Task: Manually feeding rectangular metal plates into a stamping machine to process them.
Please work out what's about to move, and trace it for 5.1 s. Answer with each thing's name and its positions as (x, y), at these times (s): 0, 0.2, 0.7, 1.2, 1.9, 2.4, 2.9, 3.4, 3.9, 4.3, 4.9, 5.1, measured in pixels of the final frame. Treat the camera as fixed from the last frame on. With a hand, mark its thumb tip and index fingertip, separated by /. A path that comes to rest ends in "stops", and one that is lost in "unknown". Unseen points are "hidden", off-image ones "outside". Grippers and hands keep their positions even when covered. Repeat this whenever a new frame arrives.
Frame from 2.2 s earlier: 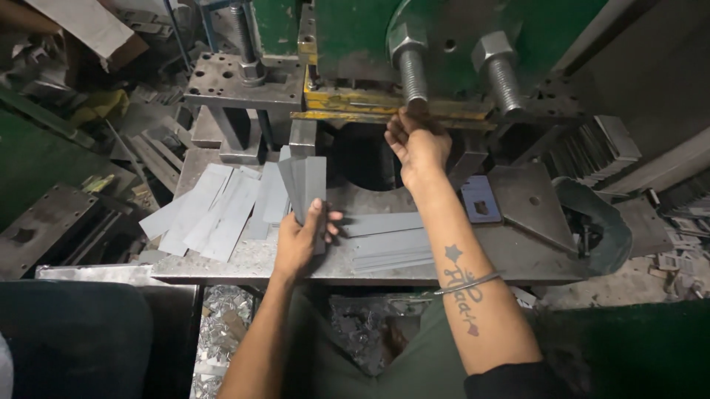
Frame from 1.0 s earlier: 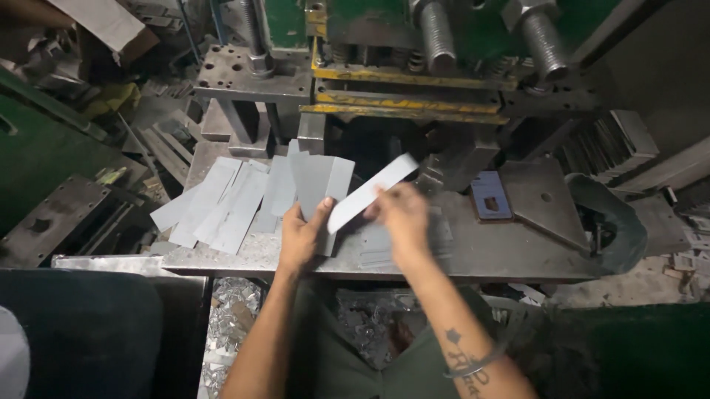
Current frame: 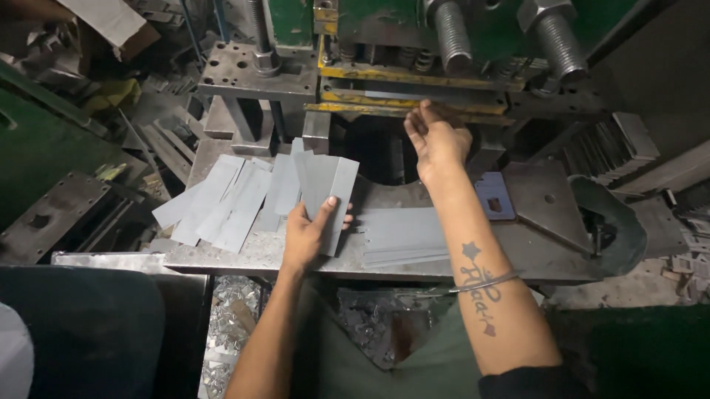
grey rectangular metal plate: (410, 96) (412, 95) (418, 129) (425, 167) (399, 221) (399, 221) (399, 221) (399, 221) (399, 221) (399, 221) hidden hidden
grey rectangular metal plate: hidden hidden hidden hidden (395, 170) (403, 98) (410, 97) (411, 97) (404, 100) (399, 102) (420, 215) (420, 215)
left hand: (334, 194)/(336, 202) (332, 195)/(335, 202) (331, 195)/(333, 201) (327, 192)/(327, 198) (332, 193)/(336, 206) (330, 196)/(337, 206) (328, 194)/(336, 205) (324, 197)/(332, 207) (321, 197)/(330, 205) (337, 196)/(336, 207) (346, 203)/(333, 213) (343, 204)/(335, 212)
right hand: (425, 101)/(428, 109) (424, 99)/(427, 108) (425, 103)/(435, 110) (430, 174)/(433, 177) (390, 174)/(399, 172) (412, 104)/(412, 105) (430, 99)/(437, 107) (426, 98)/(435, 109) (424, 102)/(433, 111) (429, 105)/(429, 105) (389, 212)/(391, 216) (357, 212)/(359, 211)

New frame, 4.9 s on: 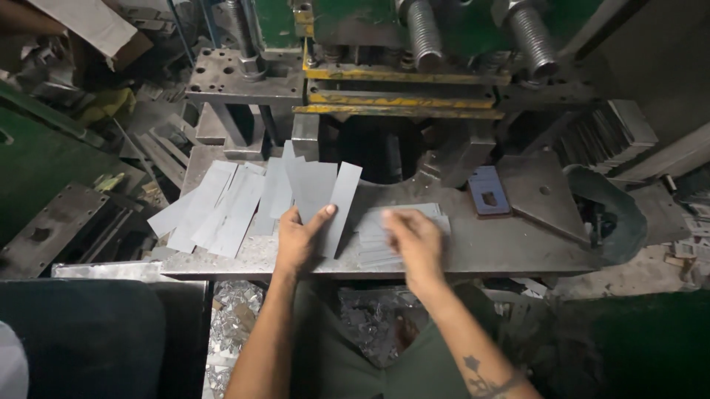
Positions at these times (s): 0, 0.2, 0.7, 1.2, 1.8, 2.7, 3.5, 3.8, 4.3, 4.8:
grey rectangular metal plate: (342, 207) (346, 207) (397, 100) (403, 95) (403, 149) (402, 226) (393, 232) stops
grey rectangular metal plate: hidden hidden hidden hidden hidden hidden (399, 120) (389, 100) (394, 99) (398, 100)
left hand: (340, 204)/(327, 215) (337, 206)/(329, 214) (326, 200)/(329, 206) (327, 201)/(331, 206) (328, 201)/(331, 206) (331, 200)/(328, 206) (312, 195)/(332, 208) (310, 195)/(330, 207) (309, 196)/(330, 208) (298, 195)/(327, 208)
right hand: (384, 212)/(387, 216) (352, 214)/(353, 212) (407, 104)/(409, 107) (417, 98)/(424, 109) (415, 101)/(422, 115) (408, 228)/(409, 233) (421, 130)/(427, 134) (413, 107)/(416, 110) (420, 103)/(426, 109) (419, 102)/(427, 110)

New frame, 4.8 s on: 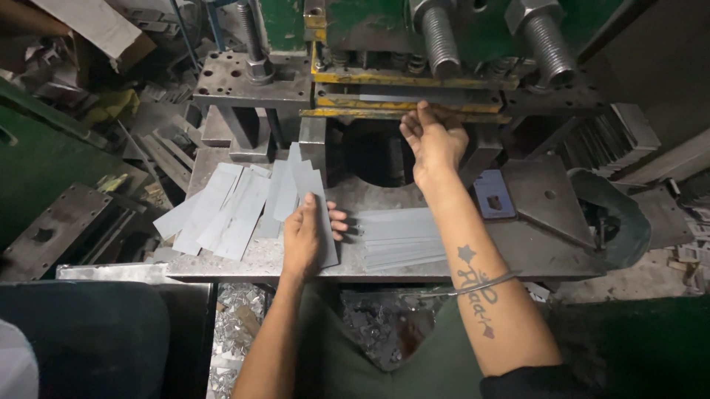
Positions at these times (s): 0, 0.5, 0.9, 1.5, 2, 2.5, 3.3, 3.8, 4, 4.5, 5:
grey rectangular metal plate: (407, 99) (411, 120) (414, 141) (404, 217) (404, 217) (404, 217) (404, 217) (404, 217) hidden hidden hidden
grey rectangular metal plate: hidden hidden hidden (341, 224) (414, 103) (412, 100) (415, 149) (417, 182) (412, 229) stops
grey rectangular metal plate: hidden hidden hidden hidden hidden hidden hidden hidden hidden (340, 217) (413, 106)
left hand: (305, 194)/(333, 207) (297, 199)/(324, 199) (311, 197)/(319, 196) (348, 207)/(340, 217) (323, 196)/(342, 199) (324, 197)/(344, 201) (318, 196)/(343, 202) (311, 193)/(339, 199) (314, 191)/(342, 196) (324, 204)/(343, 227) (326, 199)/(346, 191)
right hand: (425, 102)/(433, 110) (424, 106)/(433, 110) (426, 145)/(430, 147) (354, 228)/(360, 222) (426, 116)/(421, 112) (425, 105)/(427, 114) (424, 108)/(426, 111) (422, 181)/(419, 192) (416, 232)/(414, 242) (342, 219)/(345, 215) (427, 115)/(421, 117)

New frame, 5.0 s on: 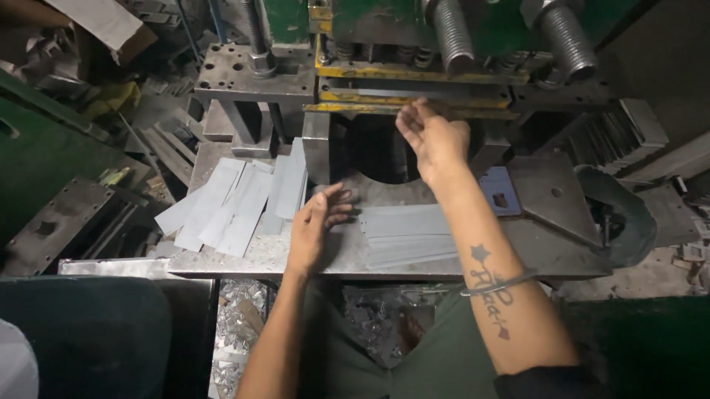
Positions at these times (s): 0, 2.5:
left hand: (321, 192)/(341, 183) (401, 252)/(394, 191)
right hand: (423, 103)/(417, 106) outside

